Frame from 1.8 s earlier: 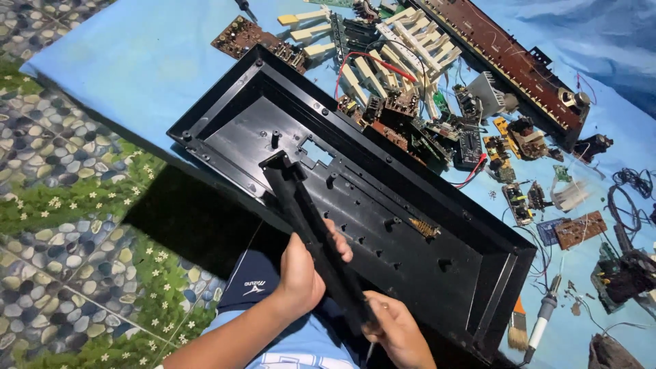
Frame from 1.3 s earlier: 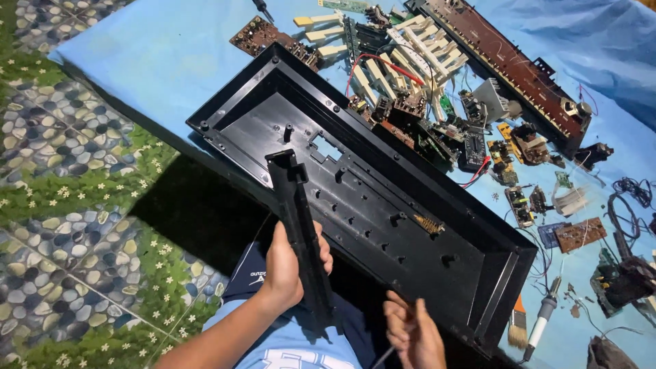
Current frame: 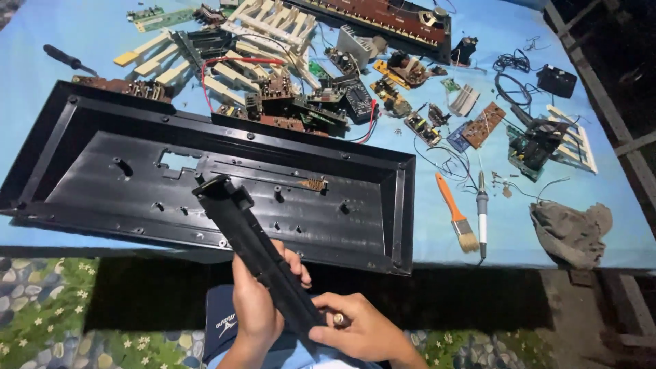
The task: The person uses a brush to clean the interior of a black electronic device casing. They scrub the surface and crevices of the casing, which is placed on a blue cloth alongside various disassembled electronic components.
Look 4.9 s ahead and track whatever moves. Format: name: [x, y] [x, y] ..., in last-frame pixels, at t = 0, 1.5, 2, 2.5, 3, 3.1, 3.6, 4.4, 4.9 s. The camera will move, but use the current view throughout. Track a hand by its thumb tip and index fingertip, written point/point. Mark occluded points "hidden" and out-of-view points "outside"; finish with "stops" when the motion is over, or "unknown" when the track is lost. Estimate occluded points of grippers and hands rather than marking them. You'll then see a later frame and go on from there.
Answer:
black plastic keyboard casing: [220, 184] [220, 184] [220, 184] [220, 184] [220, 184] [220, 184] [220, 184] [220, 184] [196, 208]
long black plastic strip: [261, 258] [523, 178] [503, 178] stops
orange-handled paintbrush: [456, 214] [456, 214] [456, 214] [456, 214] [456, 214] [456, 214] [456, 214] [448, 201] [310, 121]
screwdriver with silver shaft: [339, 320] hidden [537, 256] [537, 256] [537, 256] [537, 256] hidden hidden hidden
left hand: [252, 248]/[278, 255] [265, 241]/[255, 229] [263, 244]/[254, 230] [236, 244]/[231, 233] [231, 247]/[228, 237] [231, 247]/[229, 235] [230, 247]/[229, 236] [157, 238]/[150, 223] [24, 167]/outside
right hand: [314, 337]/[306, 319] [539, 214]/[549, 207] [490, 233]/[504, 228] [497, 233]/[508, 228] [569, 262]/[601, 262] [560, 265]/[578, 260] [527, 238]/[535, 226] [456, 206]/[461, 199] [334, 117]/[328, 105]

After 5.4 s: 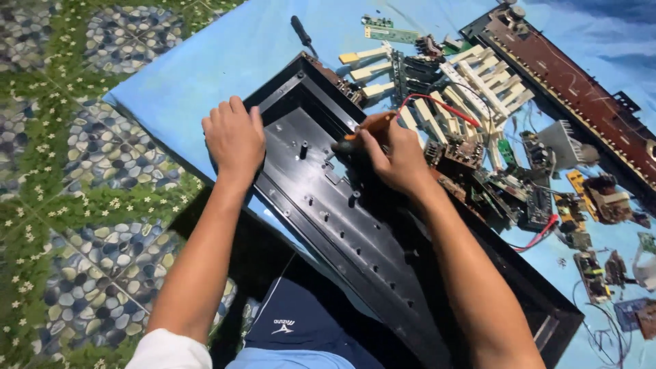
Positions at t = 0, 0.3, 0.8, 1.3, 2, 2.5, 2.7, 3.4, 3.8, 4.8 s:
black plastic keyboard casing: [374, 225] [377, 226] [383, 229] [386, 227] [381, 223] [378, 223] [378, 223] [382, 221] [378, 223] [386, 219]
orange-handled paintbrush: [364, 131] [371, 134] [384, 158] [386, 153] [375, 156] [372, 155] [373, 148] [368, 157] [374, 153] [380, 146]
left hand: [257, 109]/[241, 110] [252, 115]/[242, 118] [254, 123]/[246, 127] [251, 123]/[241, 129] [246, 122]/[236, 128] [243, 121]/[234, 126] [242, 123]/[234, 128] [244, 119]/[235, 124] stops
right hand: [362, 132]/[363, 127] [366, 137]/[369, 138] [378, 163]/[380, 165] [372, 152]/[376, 158] [366, 164]/[363, 163] [366, 160]/[368, 166] [366, 151]/[375, 163] [365, 159]/[368, 163] [368, 153]/[368, 156] [367, 159]/[375, 164]

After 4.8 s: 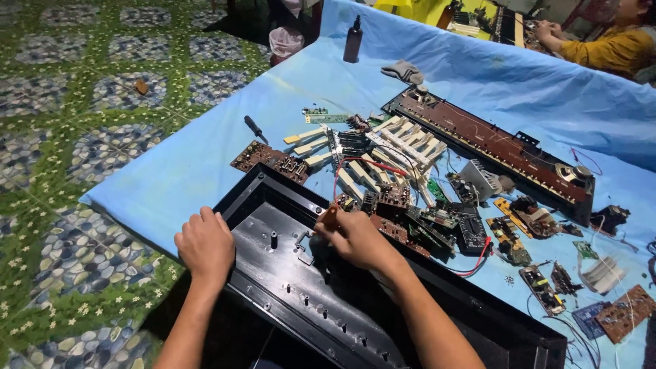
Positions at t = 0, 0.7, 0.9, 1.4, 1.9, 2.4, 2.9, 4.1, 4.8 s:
orange-handled paintbrush: [326, 218] [325, 219] [330, 217] [338, 225] [336, 227] [325, 238] [323, 235] [278, 210] [298, 210]
right hand: [320, 231]/[329, 234] [317, 221]/[324, 230] [323, 224]/[331, 234] [329, 221]/[331, 223] [326, 224]/[328, 231] [323, 233]/[327, 239] [322, 233]/[324, 237] [274, 210]/[280, 212] [291, 206]/[301, 210]

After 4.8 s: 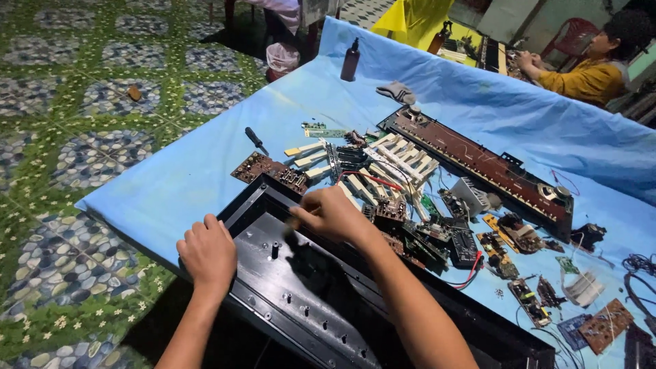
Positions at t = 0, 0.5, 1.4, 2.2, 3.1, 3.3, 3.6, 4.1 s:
orange-handled paintbrush: [299, 218] [280, 236] [292, 275] [305, 263] [320, 239] [325, 239] [318, 245] [316, 241]
right hand: [293, 215]/[302, 219] [280, 239]/[284, 238] [294, 271]/[297, 272] [310, 266]/[307, 263] [319, 236]/[320, 237] [328, 241]/[326, 239] [318, 251]/[314, 245] [306, 242]/[307, 244]

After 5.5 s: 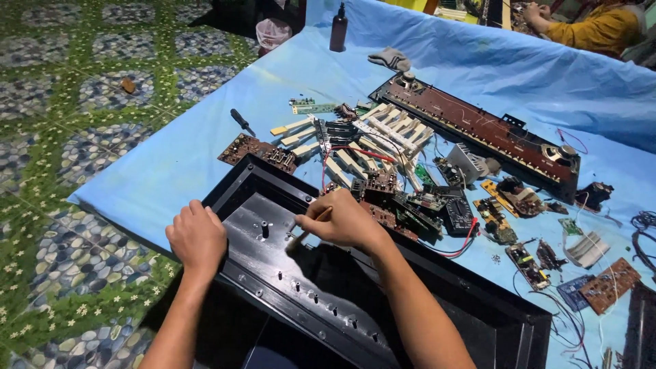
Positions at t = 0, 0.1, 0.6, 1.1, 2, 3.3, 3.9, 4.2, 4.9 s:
orange-handled paintbrush: [308, 230] [309, 216] [312, 224] [311, 220] [313, 217] [316, 215] [312, 217] stops
right hand: [304, 221]/[307, 229] [298, 216]/[298, 220] [306, 223]/[310, 231] [307, 217]/[312, 224] [302, 213]/[311, 222] [299, 211]/[306, 222] [297, 210]/[302, 222] [292, 211]/[299, 223] [293, 206]/[298, 222]

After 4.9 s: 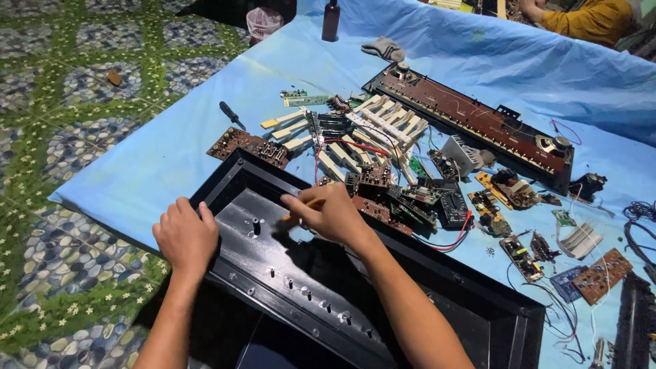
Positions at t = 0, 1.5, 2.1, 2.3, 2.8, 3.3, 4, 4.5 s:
black plastic keyboard casing: [345, 272] [351, 283] [355, 283] [352, 284] [358, 283] [361, 287] [354, 288] [351, 286]
orange-handled paintbrush: [301, 211] [374, 229] [416, 262] [393, 252] [367, 244] [277, 246] [233, 225] [273, 187]
left hand: [203, 207]/[189, 208] [216, 207]/[202, 208] [220, 211]/[207, 210] [220, 213]/[207, 213] [220, 212]/[207, 213] [216, 211]/[213, 211] [215, 211]/[223, 203] [214, 210]/[223, 204]
right hand: [287, 203]/[292, 219] [361, 221]/[366, 232] [401, 244]/[405, 261] [377, 244]/[381, 258] [355, 238]/[354, 245] [268, 239]/[271, 253] [224, 217]/[232, 226] [264, 181]/[268, 184]

